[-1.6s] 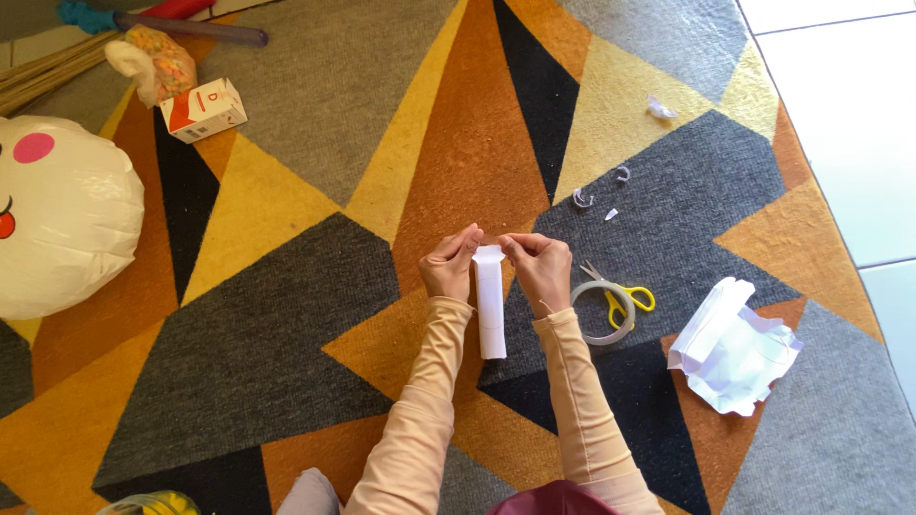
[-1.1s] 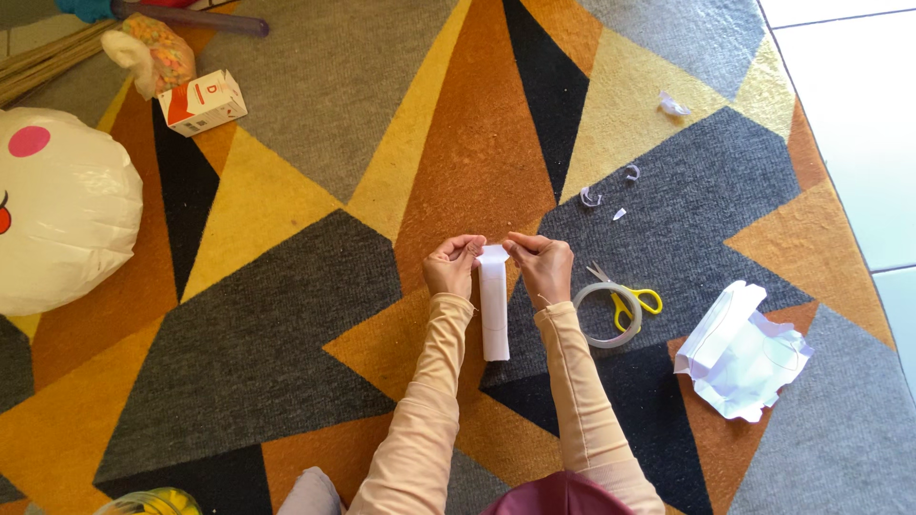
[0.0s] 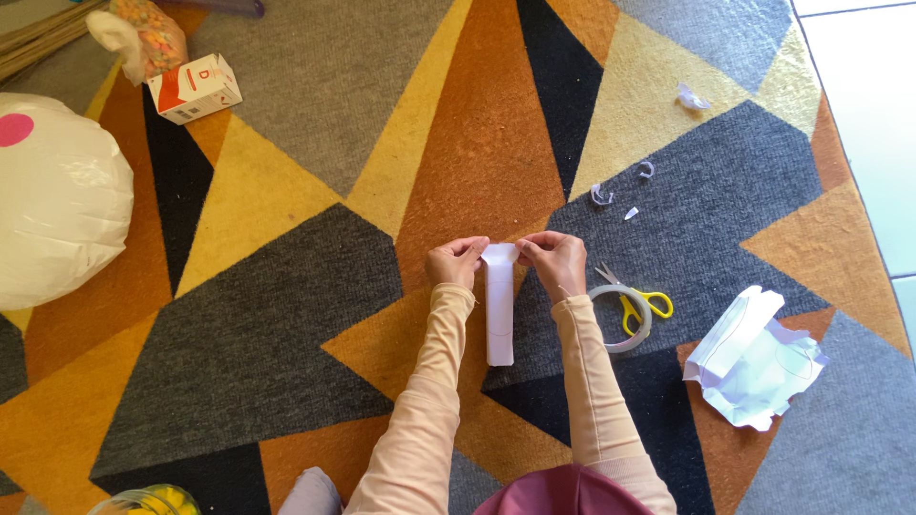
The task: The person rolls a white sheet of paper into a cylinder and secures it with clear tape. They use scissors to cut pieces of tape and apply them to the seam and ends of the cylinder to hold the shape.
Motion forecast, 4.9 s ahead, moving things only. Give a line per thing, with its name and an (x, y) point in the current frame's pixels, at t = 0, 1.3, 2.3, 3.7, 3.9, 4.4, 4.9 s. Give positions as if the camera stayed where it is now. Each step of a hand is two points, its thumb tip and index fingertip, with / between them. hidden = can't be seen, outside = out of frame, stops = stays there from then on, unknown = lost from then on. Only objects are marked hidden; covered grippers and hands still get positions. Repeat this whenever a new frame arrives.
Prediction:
white paper tube: (499, 305) (519, 282) (534, 269) stops
left hand: (486, 239)/(483, 238) (520, 241)/(515, 235) (539, 235)/(536, 212) (521, 217)/(519, 220) stops
right hand: (521, 240)/(523, 240) (556, 241)/(552, 240) (570, 222)/(567, 218) (565, 224)/(566, 222) (564, 223)/(565, 221) (566, 223)/(566, 218) (572, 228)/(603, 191)

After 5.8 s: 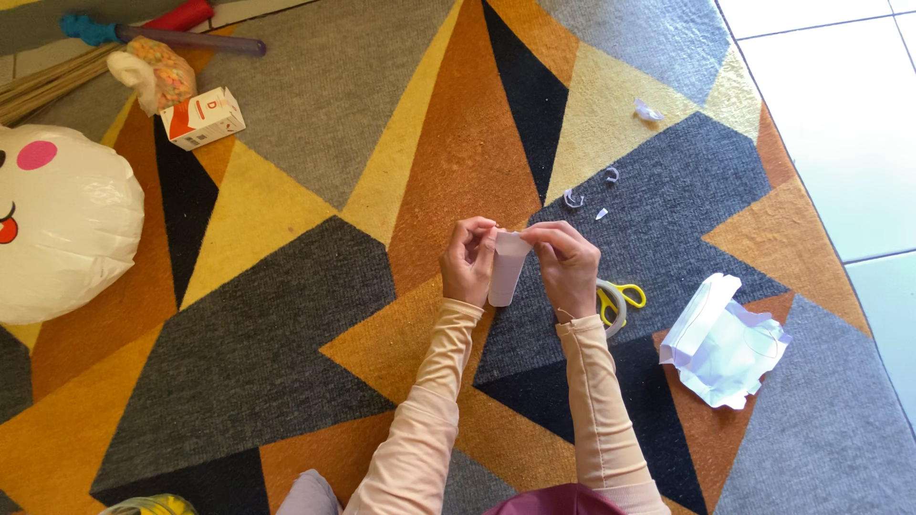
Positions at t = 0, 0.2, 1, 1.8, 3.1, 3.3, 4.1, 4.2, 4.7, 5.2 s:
white paper tube: (507, 269) (506, 270) (506, 270) (506, 271) (543, 247) (538, 224) (528, 212) (548, 222) (574, 250) (568, 267)
left hand: (493, 231)/(490, 225) (492, 236)/(501, 232) (505, 242)/(506, 228) (501, 238)/(502, 231) (534, 273)/(515, 235) (485, 229)/(457, 198) (528, 220)/(494, 153) (547, 229)/(519, 166) (570, 224)/(571, 195) (563, 226)/(564, 209)
right hand: (534, 236)/(526, 234) (530, 237)/(522, 224) (527, 241)/(520, 230) (529, 240)/(523, 236) (610, 213)/(592, 215) (621, 226)/(609, 224) (580, 244)/(589, 196) (579, 241)/(590, 188) (590, 229)/(573, 211) (591, 229)/(576, 213)

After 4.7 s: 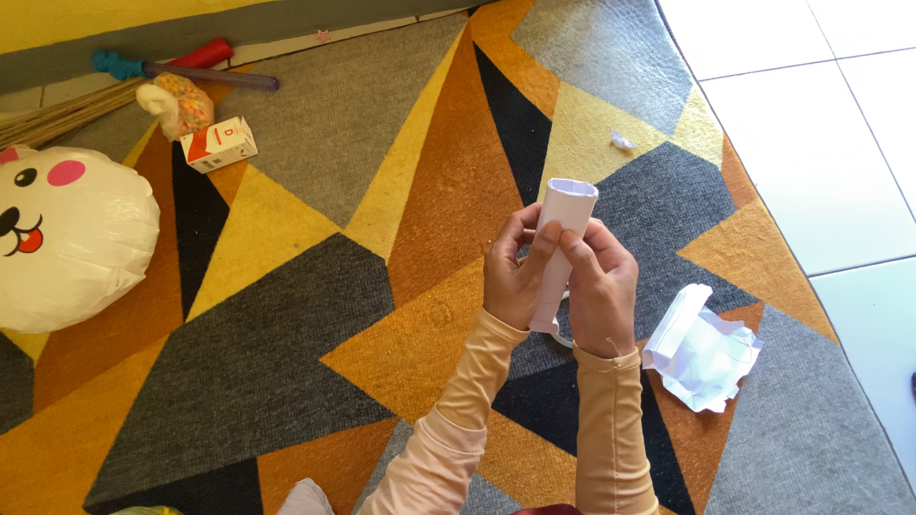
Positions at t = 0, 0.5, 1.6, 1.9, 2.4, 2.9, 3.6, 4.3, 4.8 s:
white paper tube: (560, 255) (561, 274) (577, 295) (564, 305) (566, 321) (557, 314) (561, 306) (560, 297) (558, 284)
left hand: (554, 230)/(555, 211) (549, 235)/(549, 223) (568, 241)/(569, 226) (556, 241)/(555, 235) (556, 222)/(553, 242) (547, 211)/(551, 240) (555, 232)/(554, 232) (549, 231)/(549, 232) (522, 229)/(535, 233)
right hand: (572, 233)/(557, 221) (573, 235)/(559, 224) (609, 225)/(601, 243) (593, 232)/(569, 240) (593, 218)/(574, 249) (576, 235)/(572, 239) (573, 234)/(567, 235) (575, 234)/(566, 238) (578, 237)/(573, 240)

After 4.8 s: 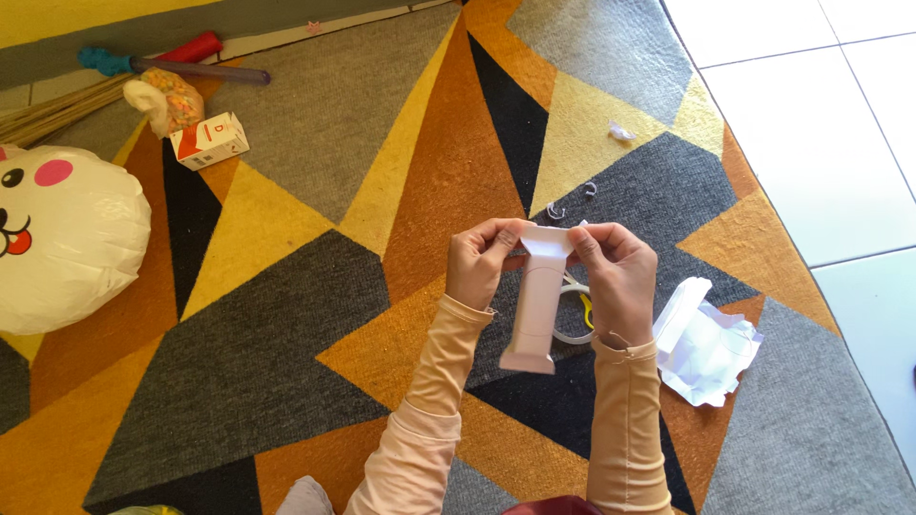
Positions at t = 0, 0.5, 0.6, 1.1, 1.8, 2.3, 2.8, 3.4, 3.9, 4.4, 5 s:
white paper tube: (538, 300) (508, 287) (503, 290) (497, 293) (504, 282) (508, 272) stops
roll of clear tape: (577, 313) (577, 313) (577, 313) (577, 313) (576, 308) (576, 306) (587, 251) (574, 233) (565, 239) (554, 224) (563, 231)
left hand: (517, 223)/(531, 227) (501, 253)/(502, 254) (495, 259)/(498, 259) (481, 271)/(482, 269) (512, 278)/(516, 270) (545, 302)/(550, 297) (554, 270)/(575, 271) (553, 237)/(573, 256) (567, 264)/(587, 220) (544, 218)/(563, 207) (557, 223)/(575, 229)
right hand: (574, 231)/(570, 234) (545, 252)/(534, 253) (533, 259)/(528, 259) (517, 270)/(511, 270) (575, 281)/(570, 267) (591, 289)/(588, 279) (605, 240)/(614, 235) (580, 243)/(588, 239) (564, 256)/(566, 250) (581, 247)/(561, 257) (586, 271)/(562, 271)

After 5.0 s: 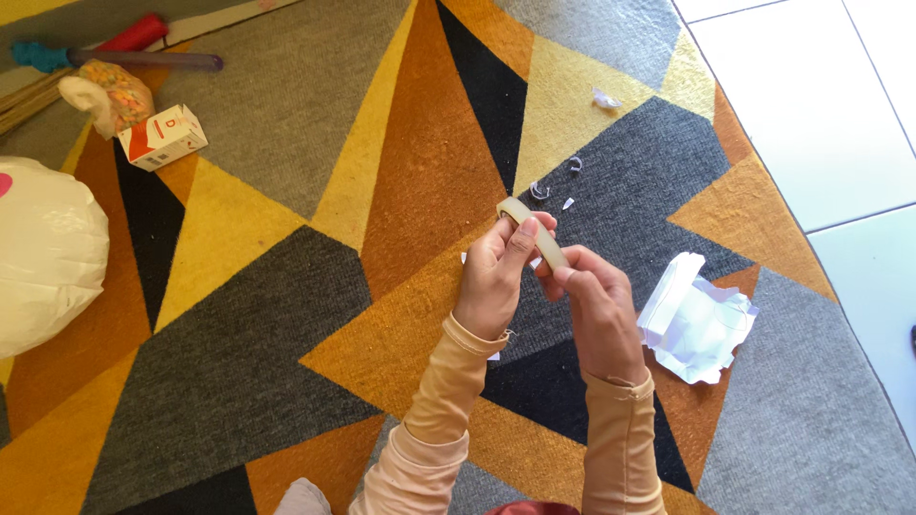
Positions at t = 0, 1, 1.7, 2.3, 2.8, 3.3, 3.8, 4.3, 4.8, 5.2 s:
roll of clear tape: (532, 237) (566, 258) (554, 305) (559, 311) (564, 290) (568, 280) (545, 327) (524, 352) (529, 365) (521, 368)
left hand: (530, 220)/(551, 223) (554, 289)/(554, 247) (537, 313)/(529, 309) (549, 318)/(524, 323) (527, 318)/(567, 285) (567, 320)/(573, 234) (561, 290)/(563, 273) (551, 314)/(572, 311) (559, 296)/(559, 279) (550, 280)/(553, 275)
right hand: (562, 272)/(537, 271) (559, 300)/(551, 264) (562, 326)/(551, 307) (570, 331)/(562, 309) (589, 298)/(589, 267) (575, 275)/(581, 265) (582, 257)/(585, 254) (572, 249)/(571, 247) (574, 244)/(572, 240) (601, 230)/(602, 186)

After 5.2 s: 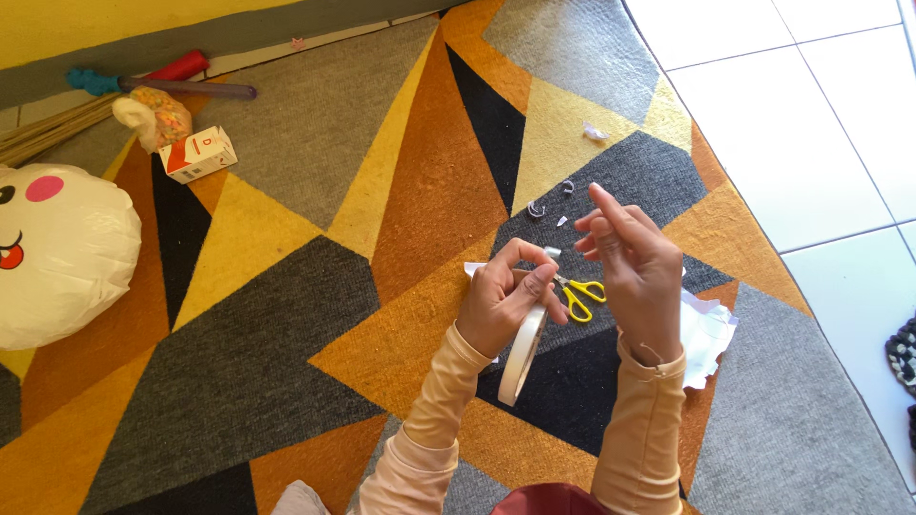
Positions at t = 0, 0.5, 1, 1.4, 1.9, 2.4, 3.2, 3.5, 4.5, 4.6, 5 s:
roll of clear tape: (524, 352) (508, 344) (506, 332) (496, 324) (492, 323) (492, 326) (505, 321) (515, 314) (550, 310) (551, 314) (568, 324)
yellow-handled scissors: (574, 292) (571, 289) (564, 287) (584, 248) (570, 288) (570, 294) (572, 292) (578, 279) (571, 267) stops
cut piece of clear tape: hidden hidden hidden hidden hidden hidden hidden (537, 218) (548, 218) (547, 220) (530, 243)
left hand: (549, 269)/(552, 268) (525, 251)/(536, 258) (514, 245)/(532, 248) (511, 235)/(526, 238) (518, 232)/(531, 234) (525, 238)/(537, 242) (530, 241)/(542, 252) (521, 234)/(539, 238) (546, 252)/(549, 225) (550, 259)/(553, 228) (559, 293)/(536, 245)
right hand: (591, 225)/(591, 188) (590, 309)/(601, 296) (567, 304)/(578, 291) (578, 287)/(586, 269) (579, 348)/(588, 304) (582, 340)/(593, 314) (586, 314)/(598, 313) (588, 319)/(596, 305) (564, 239)/(560, 235) (567, 240)/(565, 237) (550, 244)/(547, 242)

